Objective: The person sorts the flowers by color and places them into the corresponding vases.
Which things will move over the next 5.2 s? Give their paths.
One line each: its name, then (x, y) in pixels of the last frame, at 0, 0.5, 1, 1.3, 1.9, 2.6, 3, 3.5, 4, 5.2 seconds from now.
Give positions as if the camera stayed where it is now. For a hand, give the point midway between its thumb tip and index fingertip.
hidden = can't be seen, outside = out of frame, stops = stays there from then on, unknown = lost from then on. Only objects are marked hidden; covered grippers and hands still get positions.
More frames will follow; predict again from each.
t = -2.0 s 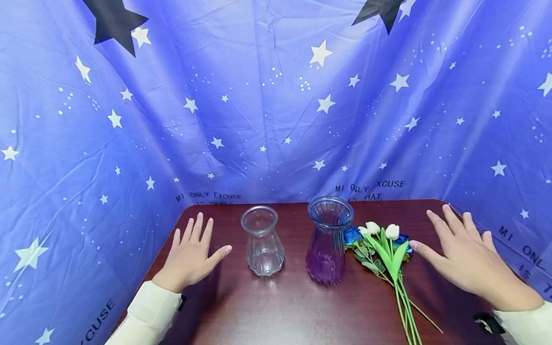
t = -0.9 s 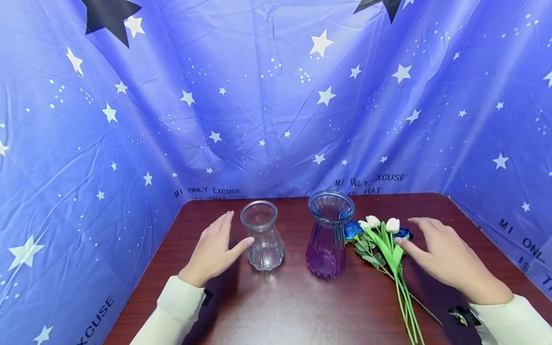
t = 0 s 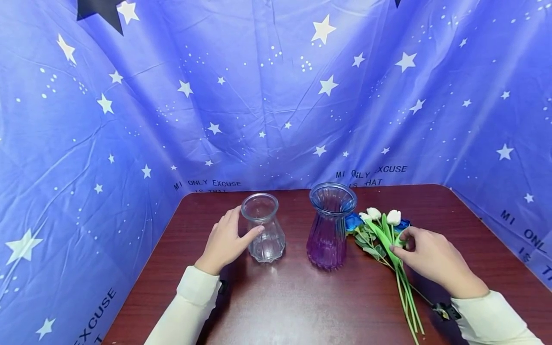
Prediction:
white tulip: (397, 255) (397, 255) (396, 254) (397, 253) (400, 252) (402, 245) (402, 239) (404, 231) (403, 222) (395, 208)
left hand: (260, 216) (266, 221) (270, 225) stops
right hand: (402, 247) (404, 253) (402, 257) (403, 255) (404, 253) (410, 247) (409, 242) (410, 233) (410, 225) (402, 205)

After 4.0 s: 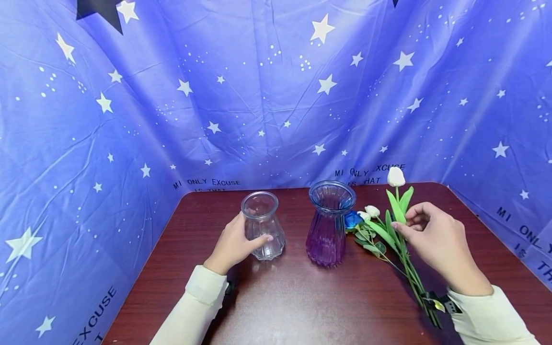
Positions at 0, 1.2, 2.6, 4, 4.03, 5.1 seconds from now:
white tulip: (401, 219) (393, 205) (378, 195) (360, 188) (360, 188) (354, 181)
right hand: (409, 222) (401, 202) (382, 200) (365, 195) (365, 195) (358, 187)

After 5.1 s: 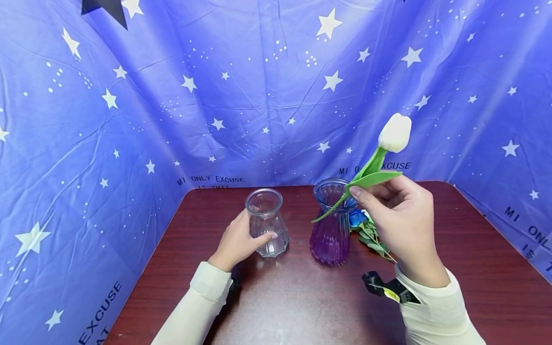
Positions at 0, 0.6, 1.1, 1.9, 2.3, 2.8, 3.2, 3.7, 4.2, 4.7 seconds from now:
white tulip: (361, 180) (361, 176) (357, 173) (334, 175) (322, 177) (308, 182) (298, 188) (291, 193) (289, 196) (284, 198)
right hand: (364, 186) (365, 180) (360, 179) (336, 182) (325, 183) (311, 187) (302, 195) (294, 199) (292, 201) (288, 204)

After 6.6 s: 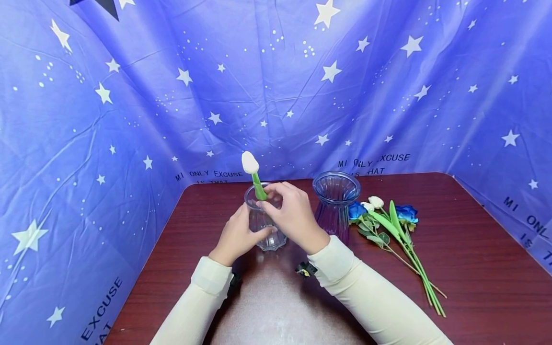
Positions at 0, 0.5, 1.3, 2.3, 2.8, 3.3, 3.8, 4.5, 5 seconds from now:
white tulip: (260, 194) (249, 198) stops
right hand: (267, 197) (269, 199) (269, 203) (283, 214) (297, 217) (310, 223) (329, 226) (357, 211) (380, 204)

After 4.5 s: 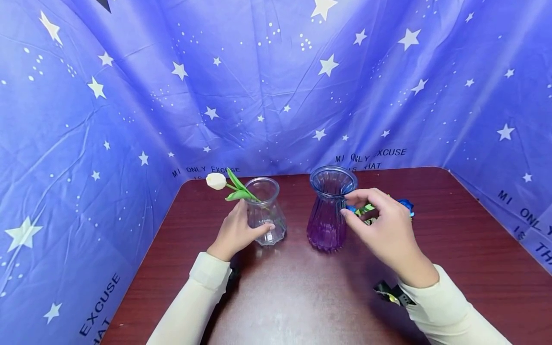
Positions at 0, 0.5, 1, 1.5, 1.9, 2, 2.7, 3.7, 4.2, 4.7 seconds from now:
right hand: (354, 206) (377, 199) (386, 202) (388, 208) (389, 214) (389, 215) (391, 223) (392, 225) stops

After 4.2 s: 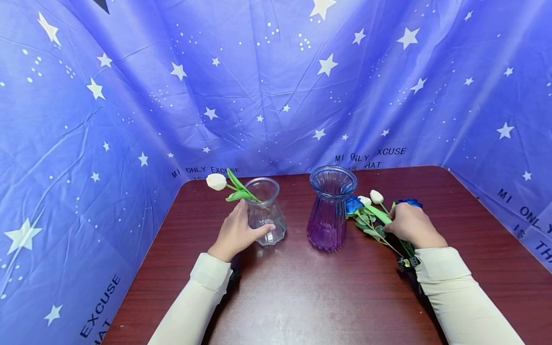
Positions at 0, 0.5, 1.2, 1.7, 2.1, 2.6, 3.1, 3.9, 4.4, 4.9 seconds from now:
white tulip: (391, 222) (392, 221) (392, 214) (393, 212) (395, 206) (396, 202) (396, 201) (397, 192) stops
right hand: (396, 227) (395, 225) (395, 217) (396, 212) (398, 207) (399, 204) (398, 202) (400, 189) stops

